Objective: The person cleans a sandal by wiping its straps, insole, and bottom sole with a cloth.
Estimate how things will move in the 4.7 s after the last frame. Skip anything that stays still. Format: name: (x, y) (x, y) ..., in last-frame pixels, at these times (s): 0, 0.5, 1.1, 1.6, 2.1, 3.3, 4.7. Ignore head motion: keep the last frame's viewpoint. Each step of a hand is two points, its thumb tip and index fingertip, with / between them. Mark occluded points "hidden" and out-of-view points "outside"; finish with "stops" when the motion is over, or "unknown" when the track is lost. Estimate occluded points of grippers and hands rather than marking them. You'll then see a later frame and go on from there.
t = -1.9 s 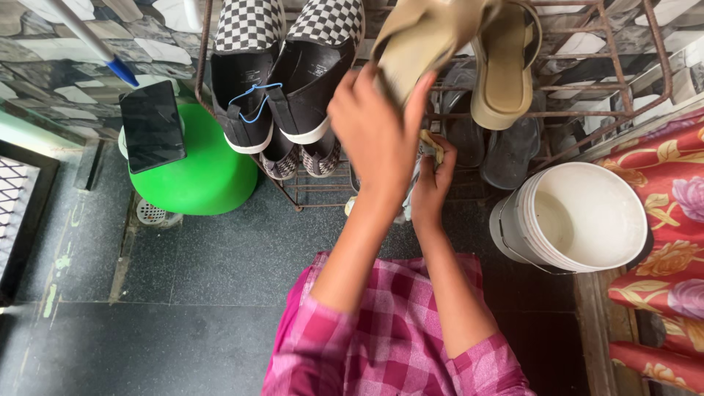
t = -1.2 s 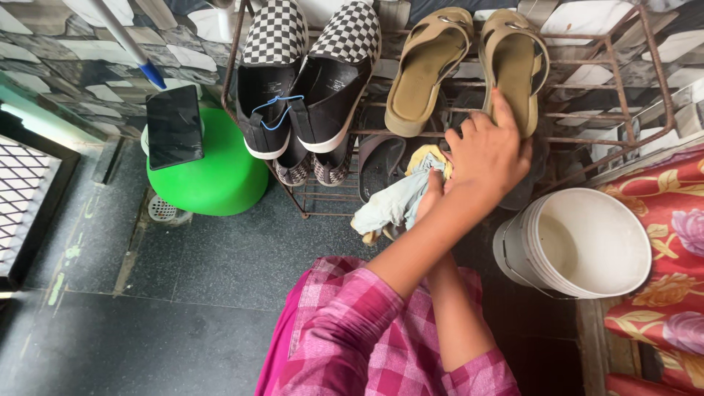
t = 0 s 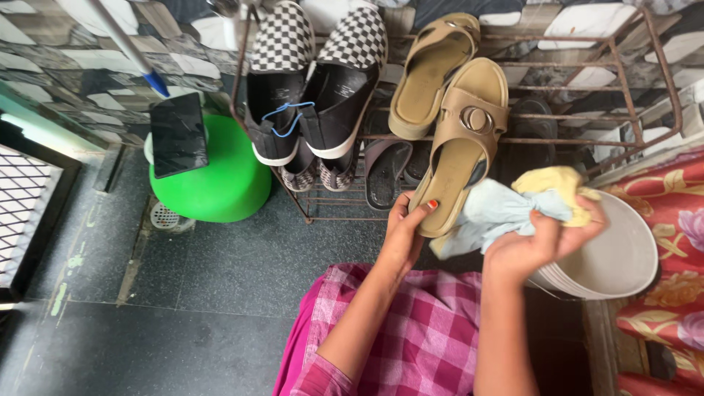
pale blue and yellow cloth: (515, 209) (473, 197) (450, 206) (432, 234) (435, 215) (439, 234) (429, 250)
left hand: (430, 202)/(427, 192) (417, 193)/(443, 192) (417, 190)/(443, 194) (417, 190)/(440, 198) (416, 192)/(441, 194) (413, 196)/(443, 202) (410, 198)/(432, 203)
right hand: (543, 215)/(578, 198) (431, 220)/(441, 171) (459, 202)/(460, 167) (437, 223)/(441, 202) (452, 200)/(456, 167) (452, 195)/(461, 176) (423, 226)/(423, 205)

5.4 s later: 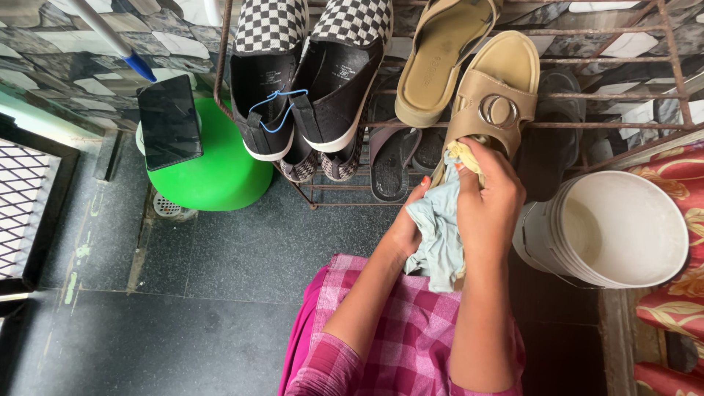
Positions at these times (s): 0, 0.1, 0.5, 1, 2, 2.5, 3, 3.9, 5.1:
tan slide sandal with buckle: (487, 124) (487, 123) (491, 132) (491, 135) (467, 135) (470, 135) (476, 135) (485, 136) (479, 149)
pale blue and yellow cloth: (442, 218) (442, 217) (460, 225) (457, 223) (501, 133) (508, 149) (522, 153) (508, 135) (510, 151)
left hand: (427, 179)/(459, 184) (427, 178)/(460, 185) (429, 182)/(458, 187) (429, 183)/(465, 191) (417, 182)/(454, 184) (419, 182)/(453, 186) (426, 185)/(454, 185) (440, 196)/(453, 183) (432, 196)/(449, 195)
right hand: (463, 165)/(466, 141) (466, 165)/(471, 139) (500, 188)/(506, 149) (481, 195)/(463, 156) (495, 146)/(506, 107) (514, 146)/(527, 110) (531, 156)/(543, 128) (471, 158)/(464, 128) (487, 146)/(541, 92)

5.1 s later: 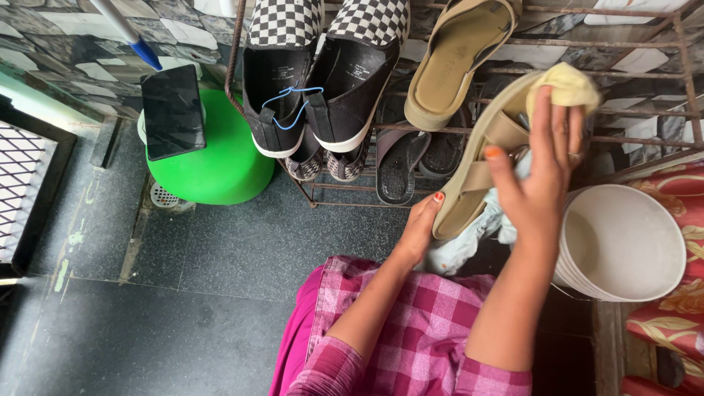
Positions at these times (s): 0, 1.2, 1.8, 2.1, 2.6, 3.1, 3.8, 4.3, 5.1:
tan slide sandal with buckle: (487, 152) (477, 155) (477, 161) (476, 163) (477, 154) (478, 153) (480, 153) (478, 158) (483, 159)
pale blue and yellow cloth: (526, 154) (494, 160) (496, 164) (503, 164) (527, 175) (516, 174) (521, 156) (503, 172) (506, 166)
left hand: (438, 196)/(455, 196) (438, 199)/(462, 201) (441, 203)/(466, 206) (442, 204)/(465, 207) (437, 199)/(460, 203) stops
right hand: (503, 148)/(561, 97) (495, 115)/(504, 100) (492, 120)/(493, 118) (491, 122)/(492, 119) (506, 109)/(509, 109) (509, 105)/(516, 87) (541, 117)/(557, 92) (525, 109)/(525, 97) (549, 105)/(546, 97)

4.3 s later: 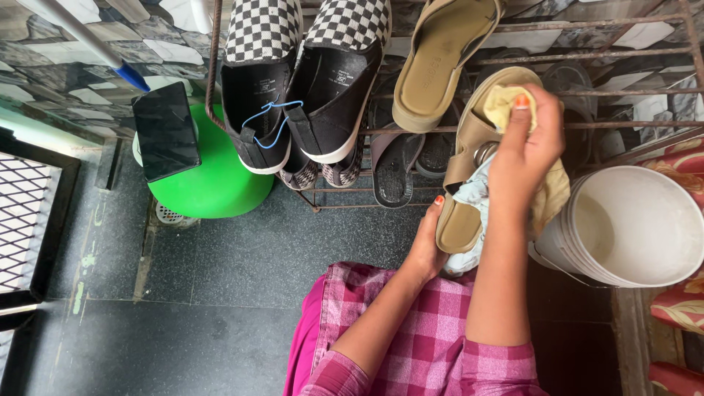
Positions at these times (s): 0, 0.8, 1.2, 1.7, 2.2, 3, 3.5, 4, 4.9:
tan slide sandal with buckle: (476, 154) (481, 154) (485, 140) (492, 128) (493, 136) (496, 131) (491, 120) stops
pale blue and yellow cloth: (500, 171) (504, 163) (597, 219) (470, 220) (473, 231) (464, 227) (457, 226) (453, 245) (447, 240)
left hand: (436, 199)/(463, 201) (434, 199)/(459, 198) (432, 190)/(468, 187) (435, 195)/(476, 199) (437, 195)/(478, 198) (434, 188)/(470, 187) (442, 193)/(473, 192) (437, 193)/(468, 193) (441, 191)/(482, 189)
right hand: (518, 103)/(518, 91) (544, 97)/(540, 88) (649, 178)/(680, 168) (474, 200)/(492, 180) (487, 213)/(521, 208) (480, 210)/(487, 180) (489, 162)/(490, 144) (476, 195)/(468, 159) (465, 190)/(489, 155)

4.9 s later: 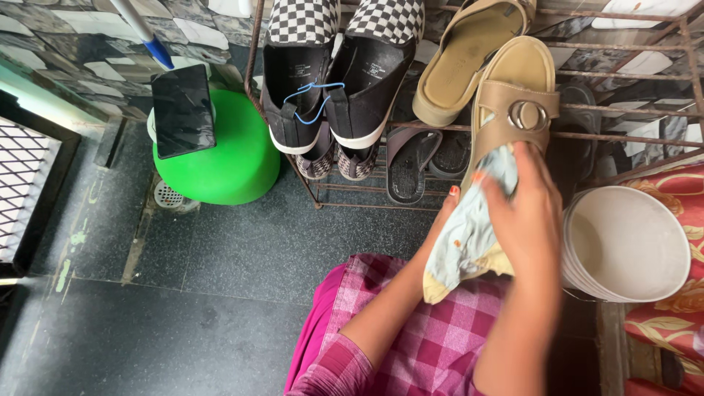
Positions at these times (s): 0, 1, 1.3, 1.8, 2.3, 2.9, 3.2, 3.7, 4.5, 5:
pale blue and yellow cloth: (471, 225) (454, 216) (452, 215) (451, 205) (447, 199) (459, 246) (459, 243) (462, 220) (476, 223) (470, 214)
left hand: (455, 188)/(494, 190) (448, 198)/(479, 197) (453, 200)/(481, 196) (460, 203)/(481, 196) (467, 205)/(483, 195) (467, 198)/(486, 190) (463, 194)/(484, 187) (456, 200)/(474, 187) (451, 194)/(473, 190) (451, 193)/(478, 191)
right hand: (492, 180)/(520, 147) (488, 166)/(506, 141) (491, 157)/(505, 141) (500, 157)/(511, 140) (500, 151)/(504, 129) (477, 244)/(478, 227) (481, 231)/(480, 213) (501, 175)/(512, 156) (524, 179)/(540, 176) (497, 177)/(510, 160)

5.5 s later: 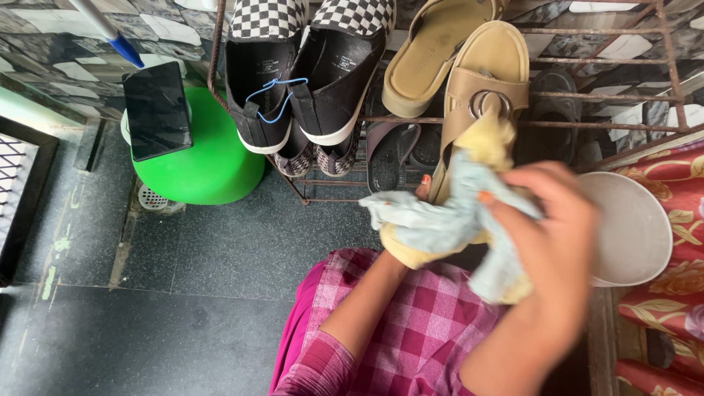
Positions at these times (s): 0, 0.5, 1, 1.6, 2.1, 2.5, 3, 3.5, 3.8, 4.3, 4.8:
tan slide sandal with buckle: (479, 114) (473, 125) (481, 123) (475, 131) (467, 131) (473, 129) (470, 127) (484, 110) (490, 35) (527, 110) (479, 169)
pale blue and yellow cloth: (460, 209) (488, 195) (494, 200) (500, 207) (493, 193) (493, 198) (476, 232) (423, 255) (454, 183) (435, 191) (525, 183)
left hand: (429, 182)/(462, 184) (423, 181)/(456, 188) (429, 182)/(459, 185) (426, 178)/(459, 184) (425, 179)/(455, 183) (423, 174)/(456, 177) (416, 179)/(465, 184) (419, 194)/(462, 195) (430, 207)/(465, 202) (447, 217)/(466, 200) (466, 208)/(456, 172)
right hand: (492, 202)/(507, 181) (525, 161)/(527, 130) (533, 159)/(530, 128) (551, 167)/(545, 139) (527, 146)/(532, 131) (515, 177)/(528, 134) (491, 218)/(484, 183) (420, 250)/(419, 224) (470, 194)/(476, 166) (462, 188)/(446, 151) (582, 191)/(583, 149)

